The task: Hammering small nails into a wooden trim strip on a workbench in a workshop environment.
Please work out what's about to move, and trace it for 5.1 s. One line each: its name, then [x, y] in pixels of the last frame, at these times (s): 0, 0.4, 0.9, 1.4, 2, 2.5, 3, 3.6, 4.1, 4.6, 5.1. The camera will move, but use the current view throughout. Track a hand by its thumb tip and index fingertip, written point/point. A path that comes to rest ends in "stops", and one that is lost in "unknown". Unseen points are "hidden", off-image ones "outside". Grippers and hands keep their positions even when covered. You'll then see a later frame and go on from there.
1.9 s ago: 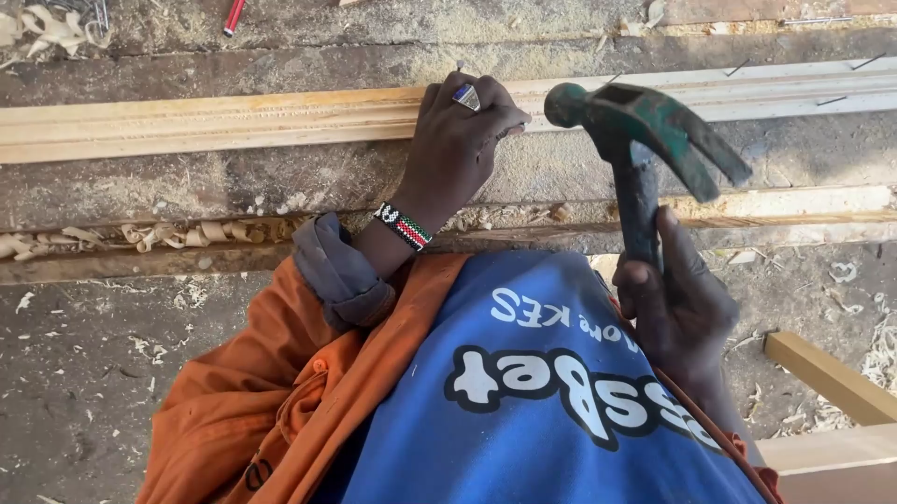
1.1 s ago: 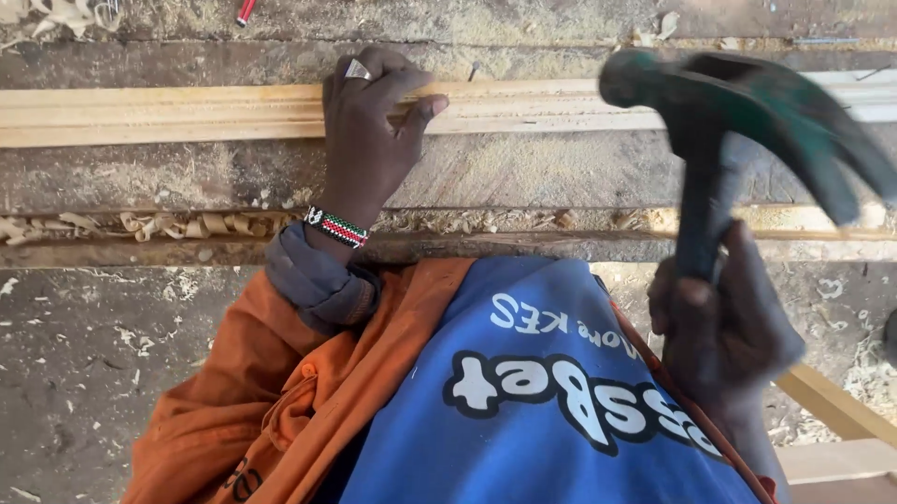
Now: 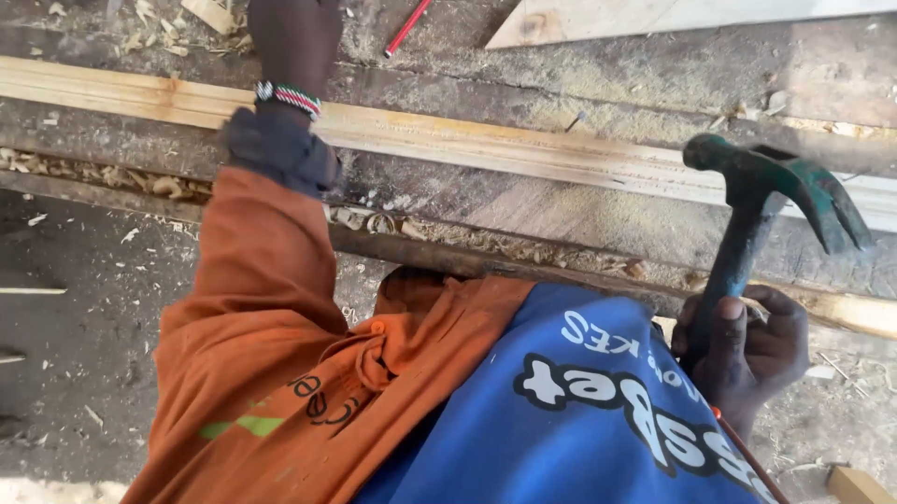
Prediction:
green claw hammer: [751, 210] [760, 215] [805, 209] [797, 200] [731, 197] [678, 184] [663, 173] [641, 169] [645, 165] [650, 167] [631, 248]
long wooden trim strip: [413, 136] [413, 136] [413, 136] [422, 144] [420, 156] [411, 151] stops
small steel nail: hidden hidden [539, 140] [553, 148] [569, 157] [569, 158] [567, 162] [562, 162] [548, 163] stops
left hand: [338, 6]/[339, 12] [319, 12]/[318, 25] [536, 151]/[547, 127] [535, 133]/[544, 134] [563, 151]/[562, 150] [568, 155]/[560, 153] [549, 159]/[554, 163] [564, 166]/[554, 164] [472, 123]/[483, 87] [479, 124]/[488, 88] [483, 112]/[482, 97]
right hand: [731, 299]/[744, 299] [739, 296]/[746, 294] [770, 295]/[769, 294] [761, 286]/[766, 289] [718, 284]/[727, 277] [677, 283]/[705, 234] [677, 289]/[709, 220] [677, 271]/[698, 213] [697, 266]/[721, 208] [679, 265]/[701, 218] [644, 341]/[655, 348]

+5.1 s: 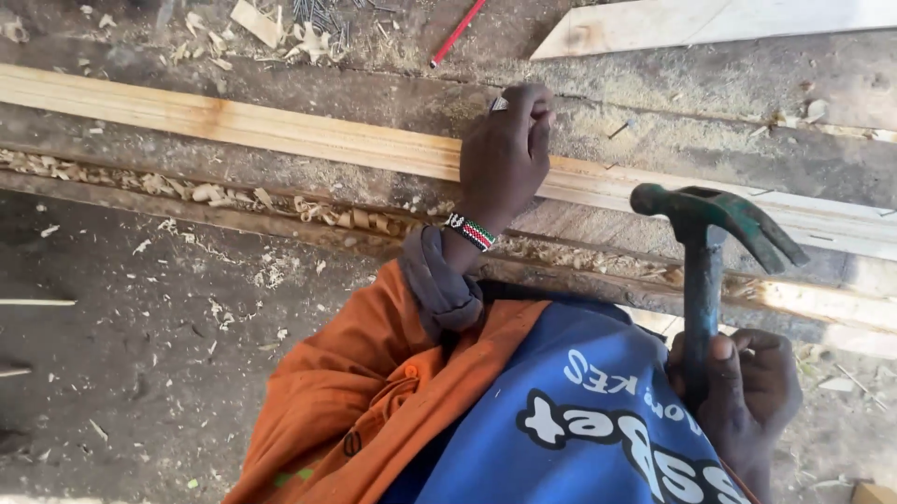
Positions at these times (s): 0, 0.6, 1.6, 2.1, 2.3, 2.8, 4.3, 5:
green claw hammer: [704, 249] [665, 339] [613, 332] [641, 267] [628, 239] [577, 263] [537, 247] [546, 279]
small steel nail: hidden hidden hidden [502, 149] [504, 157] [510, 176] hidden hidden
left hand: [546, 115]/[548, 100] [562, 130]/[559, 119] outside [494, 151]/[499, 154] [492, 158]/[502, 162] [495, 165]/[509, 166] [451, 127]/[492, 108] outside
right hand: [721, 340]/[728, 349] [694, 422]/[685, 447] [565, 400]/[554, 422] [535, 340]/[594, 338] [548, 318]/[614, 301] [523, 338]/[576, 308] [512, 319]/[540, 296] [514, 343]/[537, 334]

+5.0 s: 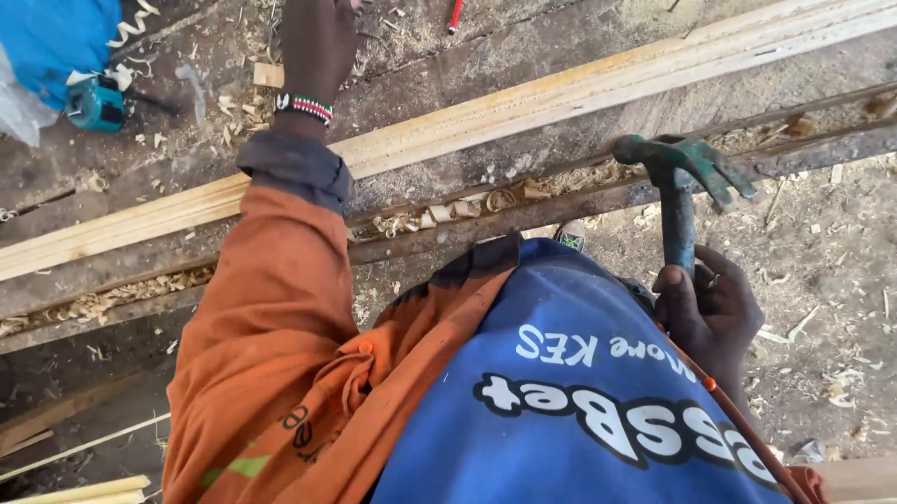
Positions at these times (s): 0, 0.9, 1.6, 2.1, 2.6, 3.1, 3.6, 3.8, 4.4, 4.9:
green claw hammer: [676, 196] [684, 198] [612, 80] [600, 64] [597, 69] [639, 93] [670, 92] [661, 104] stops
small steel nail: hidden [481, 74] [522, 85] [513, 92] hidden hidden hidden hidden hidden hidden
left hand: [347, 4]/outside [466, 44]/[472, 40] [512, 87]/[514, 80] [488, 97]/[505, 73] [448, 67]/[438, 47] [353, 37]/[368, 22] [347, 22]/[354, 17] [354, 37]/[361, 13] [360, 31]/[368, 29] outside
right hand: [671, 273]/[688, 256] [679, 272]/[694, 253] [638, 178]/[661, 114] [650, 156]/[658, 93] [637, 150]/[641, 102] [665, 182]/[667, 153] [684, 189]/[684, 162] [676, 197]/[676, 171] stops

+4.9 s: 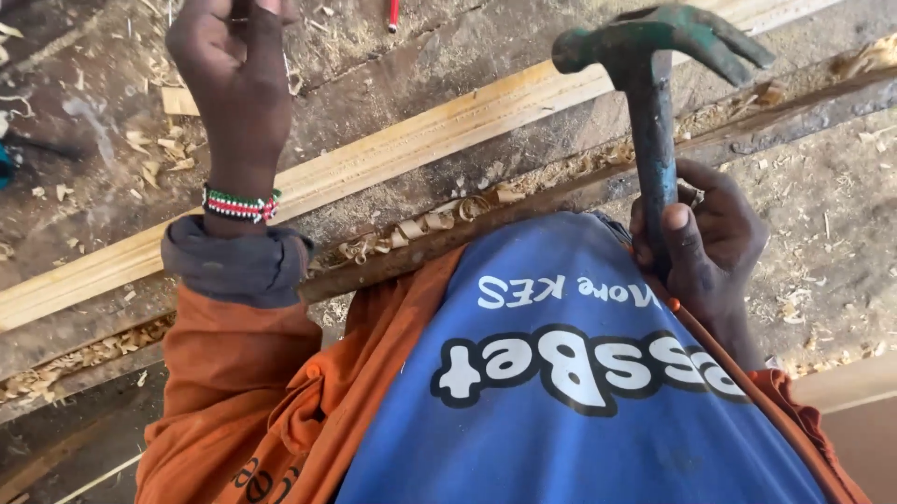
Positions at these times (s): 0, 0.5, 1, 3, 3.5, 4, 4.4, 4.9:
green claw hammer: [648, 101] [640, 96] [553, 141] [500, 189] [540, 174] [549, 171] [513, 185] [413, 209]
small steel nail: [287, 28] [415, 136] [434, 143] hidden hidden hidden hidden [535, 108]
small steel nail: hidden hidden hidden hidden hidden hidden [248, 121] [283, 164]
left hand: outside/[277, 6] [402, 138]/[414, 129] [402, 156]/[424, 147] [349, 125]/[358, 109] [248, 6]/outside [234, 27]/[229, 55] [248, 143]/[246, 116] [279, 163]/[288, 158]
right hand: [674, 208]/[664, 170] [666, 206]/[653, 161] [592, 237]/[598, 182] [509, 269]/[527, 253] [574, 248]/[577, 234] [594, 234]/[591, 215] [532, 262]/[539, 239] [419, 303]/[442, 274]

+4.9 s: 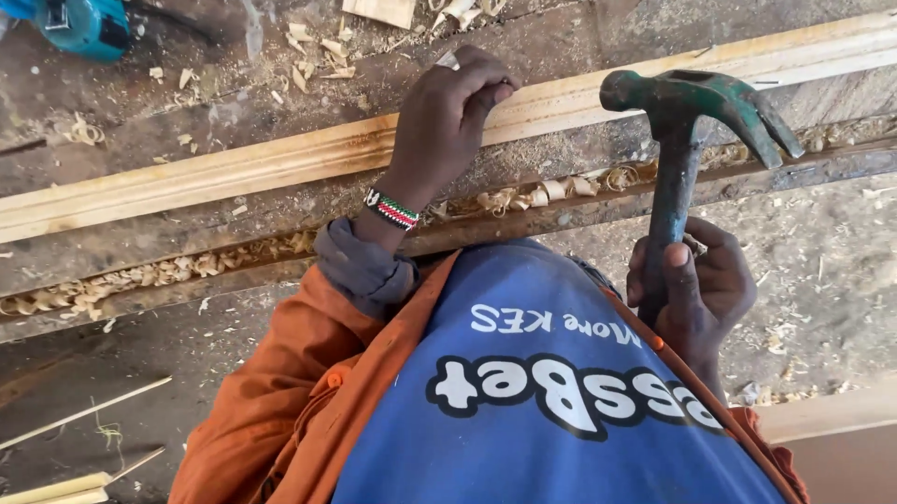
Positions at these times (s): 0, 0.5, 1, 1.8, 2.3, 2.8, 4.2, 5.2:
green claw hammer: [678, 154] [625, 121] [621, 94] [628, 133] [660, 125] [631, 130] [565, 185] [582, 191]
small steel nail: hidden hidden hidden hidden hidden hidden [494, 129] [722, 63]
left hand: [507, 88]/[513, 85] [503, 102]/[513, 83] [486, 101]/[512, 74] outside outside outside [452, 148]/[471, 139] [398, 143]/[402, 122]
right hand: [676, 250]/[674, 229] [635, 230]/[664, 166] [656, 204]/[677, 138] [649, 224]/[651, 195] [677, 216]/[674, 191] [655, 212]/[654, 190] [582, 257]/[595, 220] [577, 265]/[599, 242]

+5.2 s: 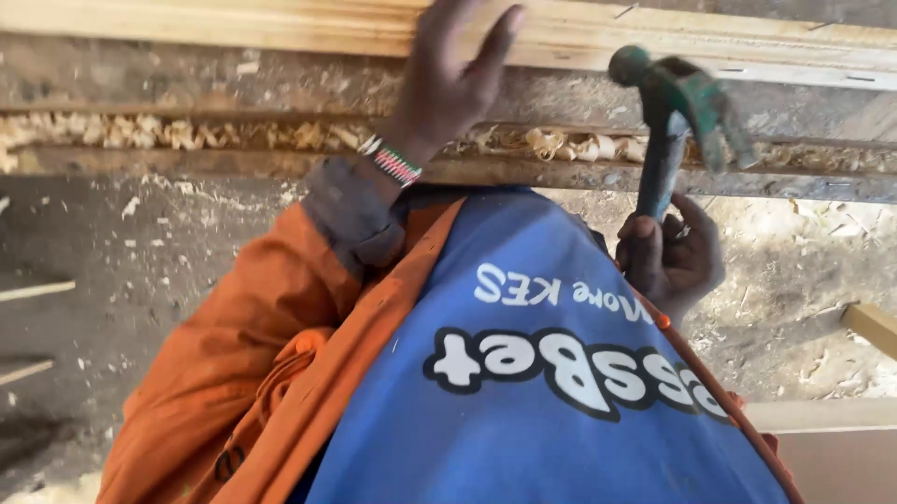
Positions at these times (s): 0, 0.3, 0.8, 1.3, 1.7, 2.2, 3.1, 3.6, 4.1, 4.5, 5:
green claw hammer: [667, 140] [630, 162] [610, 170] [659, 166] [666, 173] [653, 160] [692, 147] [801, 125] outside outside outside
long wooden trim strip: [715, 45] [669, 55] [798, 32] outside outside stops
left hand: [504, 15]/outside [432, 52]/outside [460, 70]/outside [621, 53]/outside [682, 52]/outside outside outside outside outside outside outside
right hand: [643, 219]/[661, 203] [616, 220]/[642, 218] [623, 210]/[653, 191] [681, 197]/[711, 182] [708, 192]/[738, 172] [687, 197]/[715, 165] [721, 181]/[743, 162] [793, 198]/[783, 189] outside/[894, 154] outside outside

